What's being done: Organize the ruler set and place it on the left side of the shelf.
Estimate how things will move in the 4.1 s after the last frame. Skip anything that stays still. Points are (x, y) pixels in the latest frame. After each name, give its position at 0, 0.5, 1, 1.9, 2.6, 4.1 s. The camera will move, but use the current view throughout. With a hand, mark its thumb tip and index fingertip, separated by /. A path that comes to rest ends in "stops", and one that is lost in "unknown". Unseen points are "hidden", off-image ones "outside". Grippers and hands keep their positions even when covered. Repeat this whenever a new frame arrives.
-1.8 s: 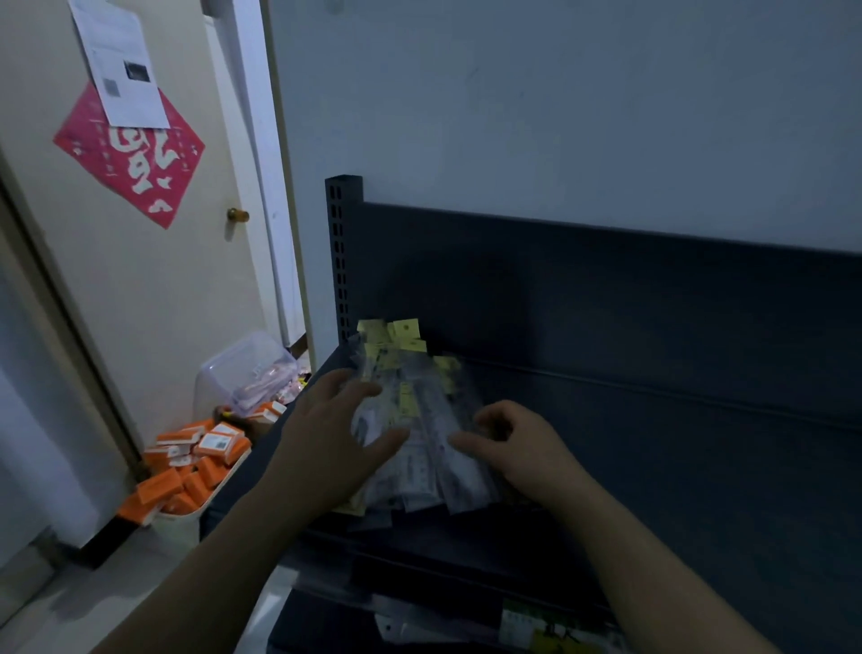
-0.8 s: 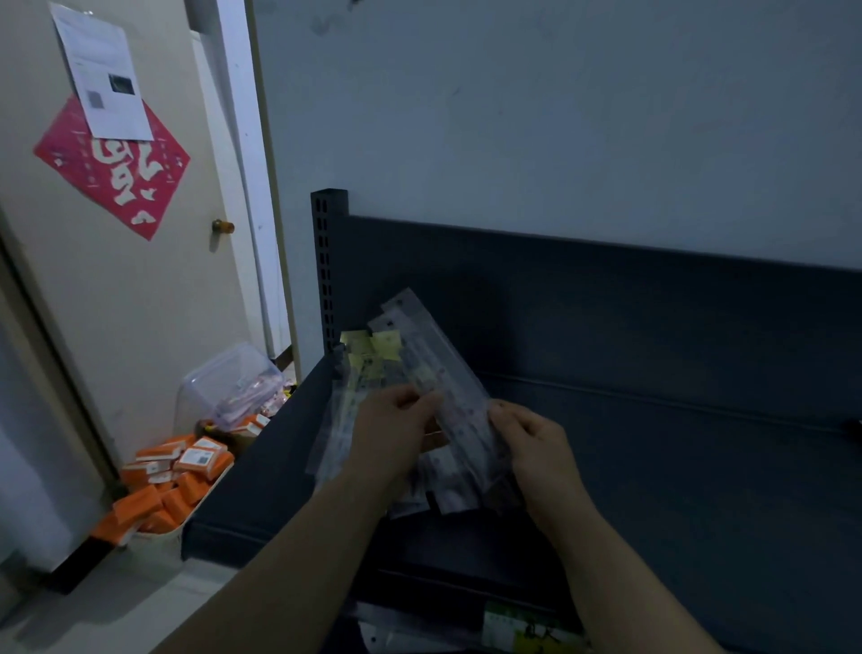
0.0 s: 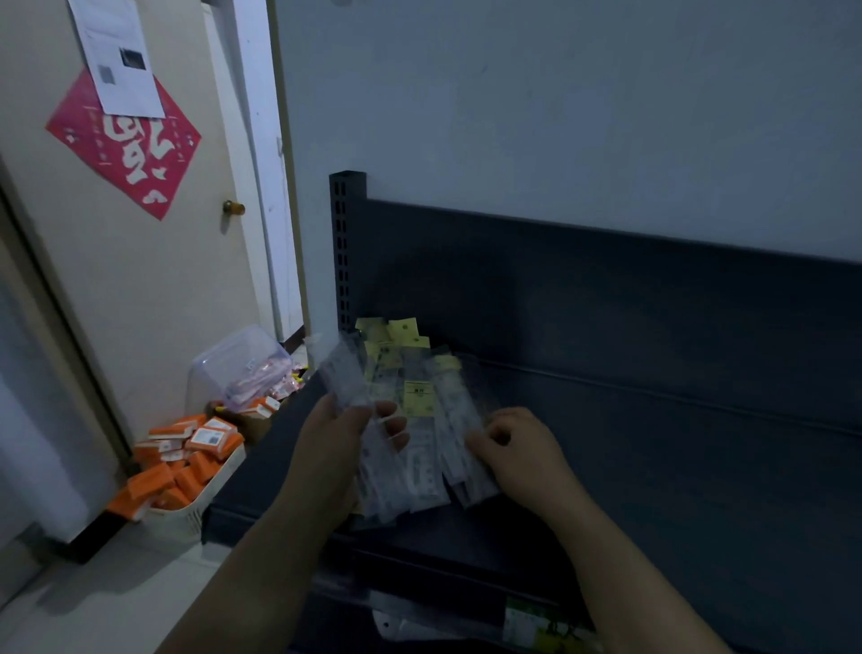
bundle of clear packaged rulers: (364, 429) (400, 392) (304, 430) (337, 426) (331, 403) (339, 428)
pile of yellow-tagged packaged rulers: (418, 411) (418, 411) (418, 411) (418, 411) (371, 419) (423, 434)
left hand: (370, 409)/(380, 401) (422, 384)/(429, 386) (325, 411)/(334, 415) (380, 424)/(368, 426) (377, 390)/(371, 391) (347, 384)/(362, 404)
right hand: (469, 432)/(490, 461) (457, 409)/(442, 428) (419, 410)/(414, 411) (395, 411)/(392, 415) (427, 393)/(411, 385) (489, 427)/(497, 426)

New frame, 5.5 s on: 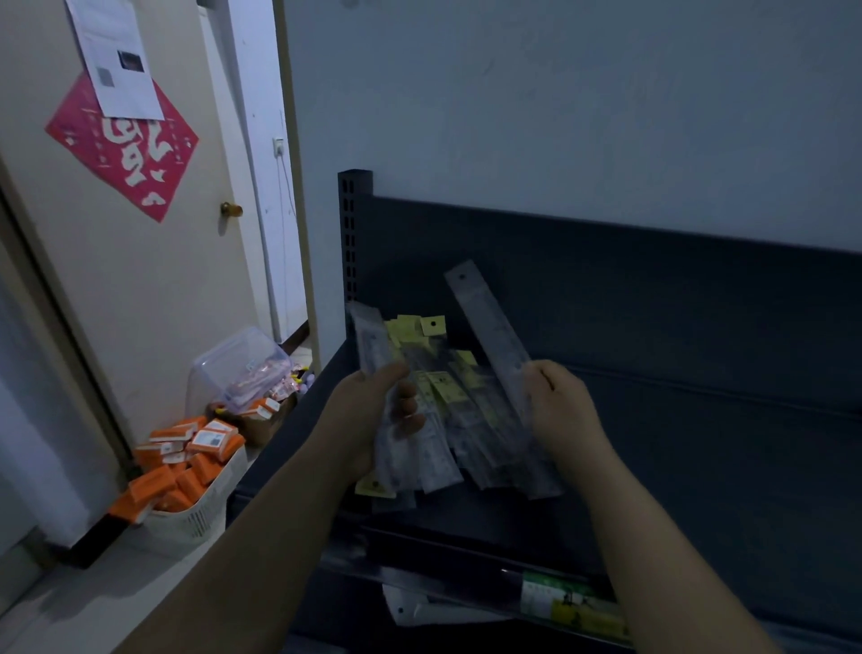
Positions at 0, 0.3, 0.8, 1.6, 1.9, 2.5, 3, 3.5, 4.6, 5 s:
bundle of clear packaged rulers: (381, 398) (405, 390) (377, 420) (382, 421) (381, 410) (416, 402) (443, 429) (356, 419) (361, 415) (378, 396)
pile of yellow-tagged packaged rulers: (444, 411) (444, 411) (444, 411) (444, 411) (444, 411) (444, 411) (444, 411) (446, 401) (461, 405) (461, 405)
clear packaged ruler: (501, 357) (441, 397) hidden hidden hidden hidden hidden hidden hidden hidden
clear packaged ruler: hidden hidden hidden hidden (493, 391) (550, 362) (499, 409) hidden hidden hidden
left hand: (415, 362)/(411, 368) (431, 359)/(439, 369) (394, 385)/(399, 386) (396, 391)/(404, 391) (413, 374)/(415, 382) (455, 367)/(454, 373) (489, 393)/(494, 414) (385, 388)/(379, 398) (391, 378)/(390, 386) (417, 372)/(414, 367)
right hand: (528, 371)/(520, 396) (480, 396)/(467, 403) (519, 419)/(520, 389) (504, 416)/(514, 434) (528, 405)/(523, 406) (587, 363)/(564, 363) (518, 387)/(509, 390) (479, 421)/(494, 422) (544, 385)/(537, 395) (566, 363)/(545, 363)

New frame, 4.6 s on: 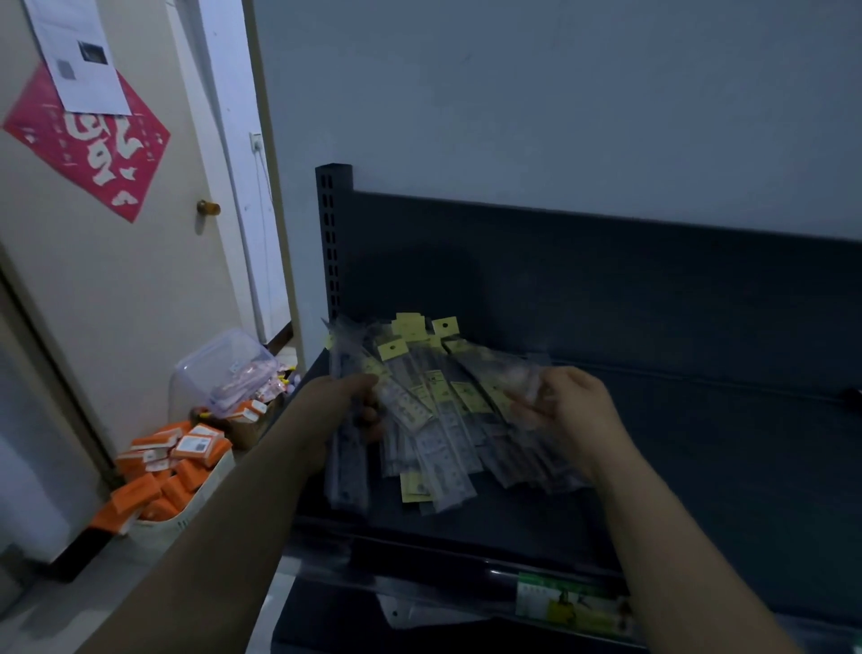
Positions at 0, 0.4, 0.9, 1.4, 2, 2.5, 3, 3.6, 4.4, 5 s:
bundle of clear packaged rulers: (347, 418) (364, 399) (458, 387) (459, 396) (344, 413) (348, 419) (319, 422) (325, 419) (363, 408) (432, 376)
clear packaged ruler: (498, 373) (511, 369) (555, 367) (481, 383) hidden hidden hidden hidden hidden hidden
left hand: (377, 379)/(376, 388) (403, 372)/(400, 367) (514, 380)/(510, 364) (490, 361)/(503, 380) (378, 376)/(376, 388) (389, 382)/(389, 377) (367, 393)/(358, 400) (369, 399)/(364, 402) (403, 372)/(405, 395) (456, 350)/(457, 340)
right hand: (533, 381)/(527, 392) (555, 359)/(534, 359) (566, 297)/(543, 303) (495, 370)/(484, 371) (512, 420)/(498, 398) (453, 403)/(432, 382) (457, 419)/(433, 396) (414, 428)/(456, 444) (494, 399)/(483, 380) (461, 404)/(454, 419)

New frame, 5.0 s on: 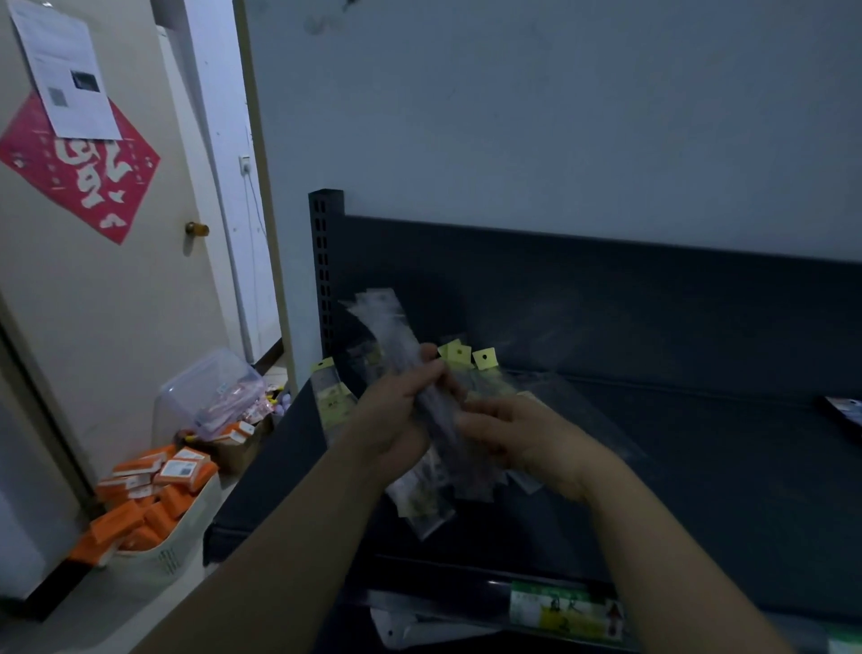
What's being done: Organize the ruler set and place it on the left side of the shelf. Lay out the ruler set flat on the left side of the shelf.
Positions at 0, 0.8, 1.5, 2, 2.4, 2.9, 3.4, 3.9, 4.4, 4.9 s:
bundle of clear packaged rulers: (424, 391) (597, 482) (707, 512) (738, 432) (721, 427) (709, 409) (714, 427) (730, 441) stops
left hand: (447, 366)/(447, 356) (562, 467)/(555, 433) (669, 498)/(677, 480) (724, 424)/(719, 410) (719, 429)/(716, 407) (700, 399)/(690, 389) (744, 439)/(713, 398) (780, 478)/(737, 423) (783, 501)/(729, 440) (743, 448)/(699, 433)
right hand: (453, 418)/(446, 432) (674, 533)/(657, 505) (786, 547)/(760, 513) (820, 446)/(807, 423) (782, 441)/(773, 418) (786, 416)/(758, 394) (771, 444)/(753, 402) (800, 482)/(790, 432) (830, 508)/(818, 450) (772, 464)/(751, 446)

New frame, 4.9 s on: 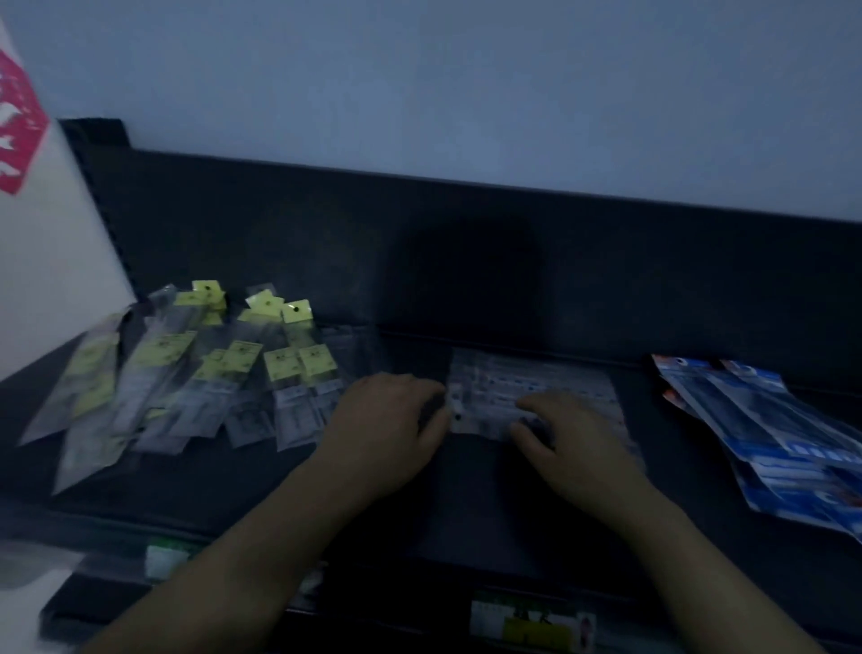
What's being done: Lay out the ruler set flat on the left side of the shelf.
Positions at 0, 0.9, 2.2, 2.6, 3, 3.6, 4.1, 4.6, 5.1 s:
pile of yellow-tagged packaged rulers: (195, 378) (238, 376) (211, 378) (197, 374) (181, 375) (181, 375) (181, 375) (198, 375) (198, 380)
small bunch of clear packaged rulers: hidden hidden hidden hidden (217, 331) (238, 333) (226, 327) (161, 336) (147, 350)
left hand: (453, 402)/(443, 387) (119, 393)/(99, 384) (127, 372)/(137, 349) (116, 364)/(129, 357) (114, 363)/(131, 360) (134, 364)/(134, 345) (144, 349)/(158, 338) (166, 312)/(184, 333) (164, 313)/(179, 345)
right hand: (511, 420)/(511, 402) (236, 373)/(246, 374) (161, 387)/(208, 375) (202, 399)/(225, 405) (260, 361)/(245, 381) (267, 364)/(254, 384) (251, 354)/(233, 364) (261, 398)/(246, 350) (311, 389)/(324, 398)

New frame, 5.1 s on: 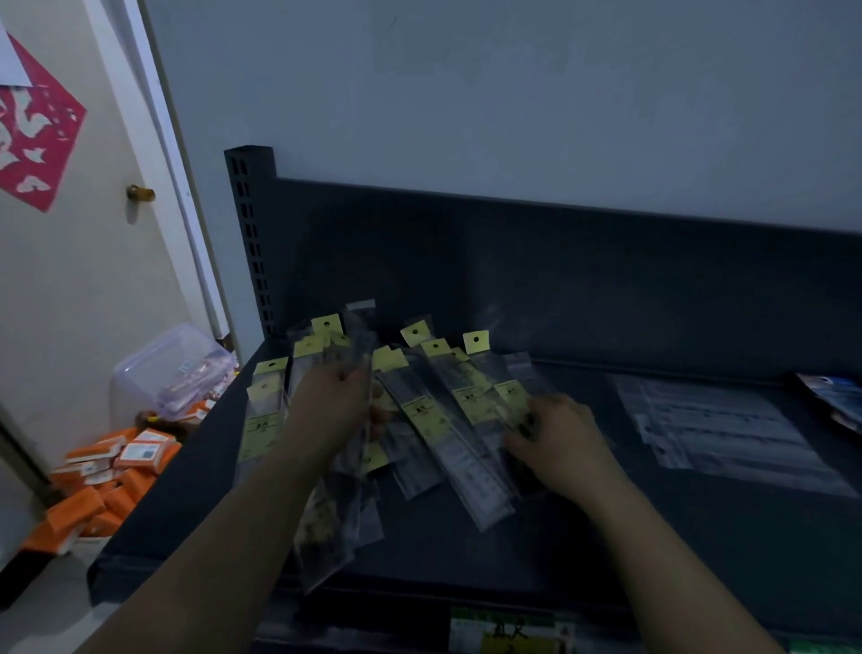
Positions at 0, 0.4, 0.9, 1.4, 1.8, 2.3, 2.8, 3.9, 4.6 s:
pile of yellow-tagged packaged rulers: (393, 425) (381, 430) (375, 427) stops
small bunch of clear packaged rulers: (353, 398) (359, 399) (374, 398) (459, 420) (408, 407) (417, 403) (454, 438) (650, 437) (760, 477)
clear packaged ruler: hidden (551, 402) (542, 417) (502, 444) hidden hidden hidden hidden hidden
clear packaged ruler: hidden hidden hidden (532, 387) (547, 407) (518, 388) (509, 410) hidden hidden
left hand: (370, 357)/(379, 389) (371, 369)/(382, 387) (386, 365)/(399, 384) (469, 385)/(472, 401) (413, 382)/(422, 377) (431, 349)/(451, 377) (485, 398)/(498, 420) (579, 412)/(573, 418) (737, 482)/(713, 422)
right hand: (507, 429)/(528, 438) (497, 453)/(480, 446) (537, 448)/(561, 446) (481, 436)/(479, 438) (561, 443)/(583, 443) (564, 437)/(558, 427) (524, 394)/(533, 370) (720, 460)/(736, 448) (807, 494)/(794, 434)

